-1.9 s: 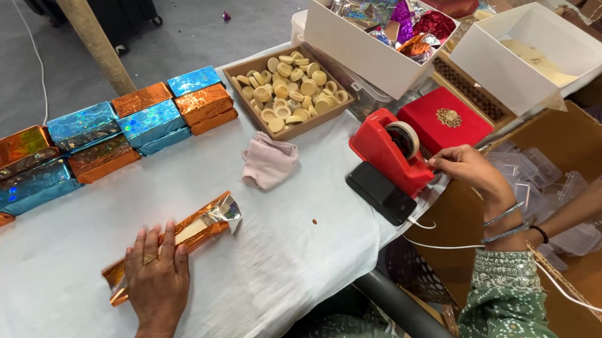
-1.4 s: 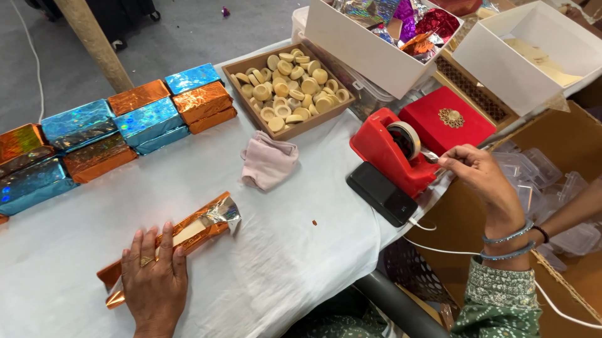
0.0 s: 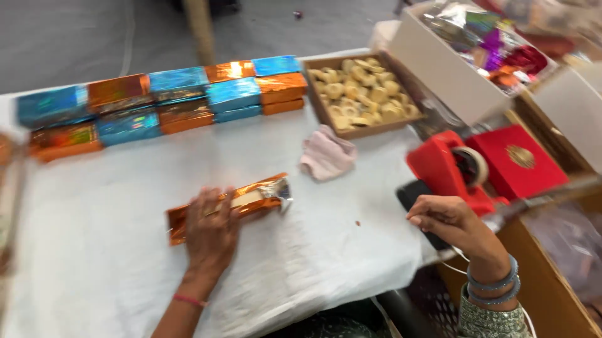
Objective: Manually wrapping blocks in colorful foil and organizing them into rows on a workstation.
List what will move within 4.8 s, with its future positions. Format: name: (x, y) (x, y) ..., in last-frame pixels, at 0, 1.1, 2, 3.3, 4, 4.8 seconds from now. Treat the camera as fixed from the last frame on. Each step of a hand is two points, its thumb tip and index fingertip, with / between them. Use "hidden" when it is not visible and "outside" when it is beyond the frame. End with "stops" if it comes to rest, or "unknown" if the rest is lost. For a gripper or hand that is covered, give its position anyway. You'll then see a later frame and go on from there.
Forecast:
right hand: (413, 221)/(414, 223) (249, 202)/(241, 196) (256, 217)/(234, 208) (251, 223)/(238, 192) (268, 199)/(261, 153) (275, 185)/(256, 184)

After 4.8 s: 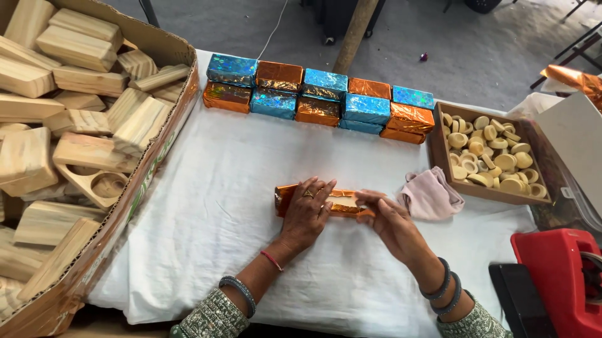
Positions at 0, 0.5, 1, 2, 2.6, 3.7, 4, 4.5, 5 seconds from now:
left hand: (330, 202)/(333, 183) (326, 203)/(333, 206) (331, 203)/(331, 205) (329, 202)/(328, 206) (330, 201)/(330, 204) (332, 205)/(335, 192) stops
right hand: (384, 201)/(363, 194) (372, 196)/(342, 196) (364, 203)/(340, 198) (337, 219)/(343, 195) (347, 202)/(346, 196) (357, 212)/(370, 177) (361, 209)/(376, 174) (346, 207)/(339, 201) (336, 206)/(336, 193)

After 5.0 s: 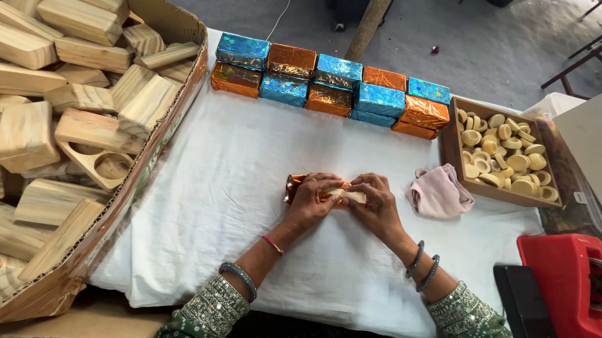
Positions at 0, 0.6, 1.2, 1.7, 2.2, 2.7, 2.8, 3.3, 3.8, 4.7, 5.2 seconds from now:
wooden block in orange foil: (334, 193) (335, 194) (334, 193) (333, 195) (332, 198) (340, 199) (341, 200) (349, 206) (344, 207) (351, 207) (345, 207)
left hand: (340, 198)/(344, 185) (339, 199)/(343, 186) (342, 200)/(345, 191) (341, 200)/(342, 194) (341, 203)/(340, 197) (342, 204)/(340, 195) (341, 202)/(339, 191) (335, 211)/(332, 178) (296, 200)/(300, 195) (377, 213)/(375, 197) (381, 213)/(378, 204)
right hand: (345, 202)/(346, 189) (346, 195)/(347, 189) (346, 194)/(348, 186) (347, 191)/(348, 185) (347, 188)/(348, 182) (363, 196)/(365, 182) (355, 216)/(360, 185) (367, 227)/(369, 189) (391, 207)/(386, 194) (382, 219)/(381, 195) (382, 215)/(380, 211)

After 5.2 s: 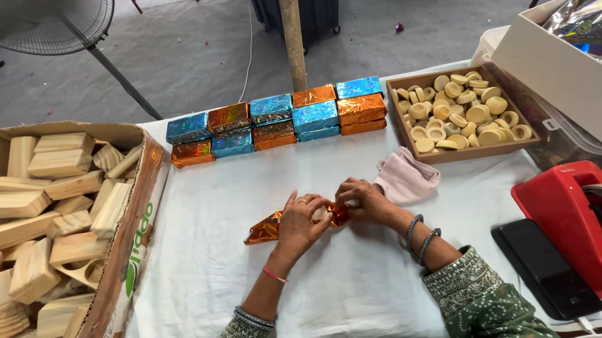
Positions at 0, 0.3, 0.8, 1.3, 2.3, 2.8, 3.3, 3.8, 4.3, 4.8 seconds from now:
left hand: (331, 213)/(329, 205) (329, 213)/(329, 206) (329, 213)/(327, 210) (333, 220)/(328, 207) (333, 223)/(326, 200) (330, 217)/(325, 205) (328, 217)/(325, 202) (329, 219)/(325, 208) (329, 220)/(322, 189) (331, 221)/(323, 202)
right hand: (342, 212)/(339, 210) (343, 214)/(337, 215) (341, 212)/(346, 197) (344, 207)/(350, 205) (333, 200)/(334, 191) (336, 217)/(337, 204) (331, 216)/(336, 203) (329, 206)/(333, 204) (326, 206)/(322, 192) (324, 204)/(320, 191)

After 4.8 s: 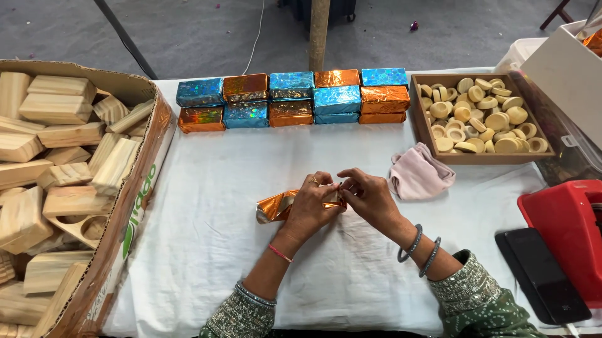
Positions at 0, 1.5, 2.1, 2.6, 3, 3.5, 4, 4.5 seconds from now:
left hand: (346, 208)/(340, 188) (340, 197)/(333, 180) (327, 192)/(322, 196) (326, 193)/(322, 195) (317, 192)/(326, 181) (327, 195)/(321, 193) stops
right hand: (342, 190)/(339, 177) (343, 192)/(339, 187) (347, 186)/(343, 182) (336, 203)/(331, 191) (335, 205)/(328, 192) (336, 205)/(330, 192) (359, 174)/(355, 172) (341, 193)/(337, 185)

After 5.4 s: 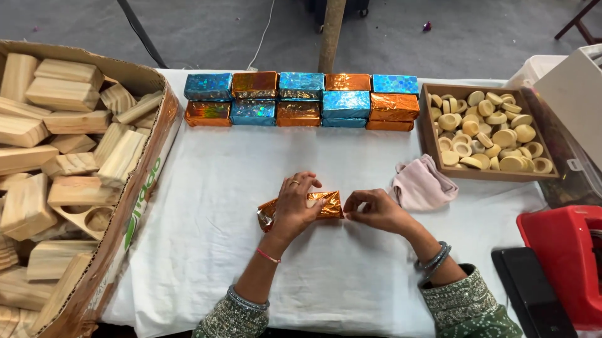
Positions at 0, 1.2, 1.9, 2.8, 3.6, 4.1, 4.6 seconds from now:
left hand: (325, 202)/(318, 186) (325, 198)/(319, 189) (332, 213)/(320, 194) (344, 217)/(336, 194) (344, 217)/(343, 193) stops
right hand: (349, 215)/(347, 211) (340, 214)/(346, 207) (344, 227)/(346, 205) (346, 212)/(350, 206) (353, 217)/(346, 208) (344, 208)/(348, 192) (347, 211)/(345, 202)

